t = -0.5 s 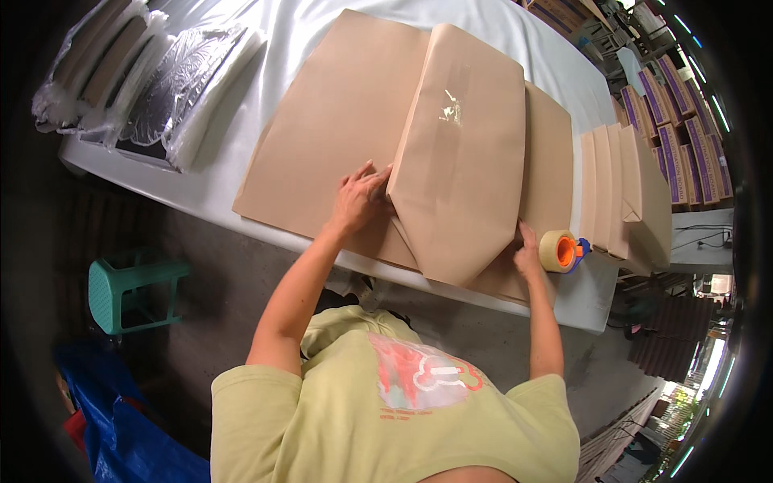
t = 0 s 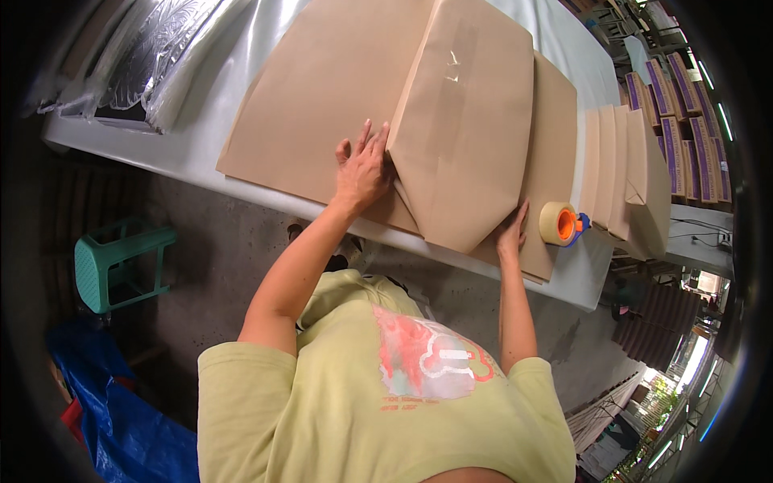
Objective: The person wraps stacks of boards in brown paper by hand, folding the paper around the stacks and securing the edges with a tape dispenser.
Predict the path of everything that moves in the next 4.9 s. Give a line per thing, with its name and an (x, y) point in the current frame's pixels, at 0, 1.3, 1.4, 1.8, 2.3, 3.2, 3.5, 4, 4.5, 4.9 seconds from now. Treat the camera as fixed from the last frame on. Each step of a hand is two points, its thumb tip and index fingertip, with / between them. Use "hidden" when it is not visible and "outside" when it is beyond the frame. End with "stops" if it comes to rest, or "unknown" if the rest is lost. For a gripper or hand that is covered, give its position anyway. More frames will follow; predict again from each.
brown paper-wrapped stack of boards: (466, 115) (476, 111) (475, 103) (475, 103) (473, 95) (470, 101) (473, 97) (471, 92) stops
left hand: (387, 170)/(385, 126) (419, 209)/(411, 215) (403, 245)/(397, 249) (464, 163)/(483, 110) (421, 180)/(462, 142) (432, 166)/(460, 137) (433, 171)/(459, 132) (417, 147)/(454, 131) (383, 166)/(426, 143) (419, 151)/(420, 145)
right hand: (491, 217)/(523, 199) (440, 251)/(487, 226) (434, 274)/(472, 240) (471, 169)/(500, 131) (462, 197)/(470, 143) (485, 197)/(481, 165) (465, 216)/(455, 192) (457, 182)/(451, 173) (465, 183)/(461, 173) (467, 179)/(465, 173)

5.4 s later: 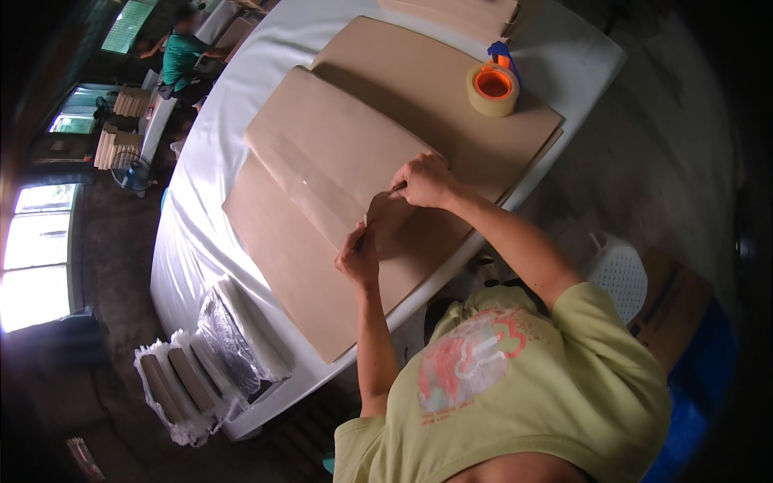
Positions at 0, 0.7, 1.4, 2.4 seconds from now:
orange and blue tape dispenser: (493, 87) (493, 87) (493, 87) (469, 112)
left hand: (371, 226)/(361, 226) (426, 227)/(394, 196) (428, 216)/(403, 193) (415, 167)/(365, 190)
right hand: (393, 195)/(396, 188) (403, 181)/(407, 153) (437, 207)/(406, 187) (489, 88)/(435, 70)

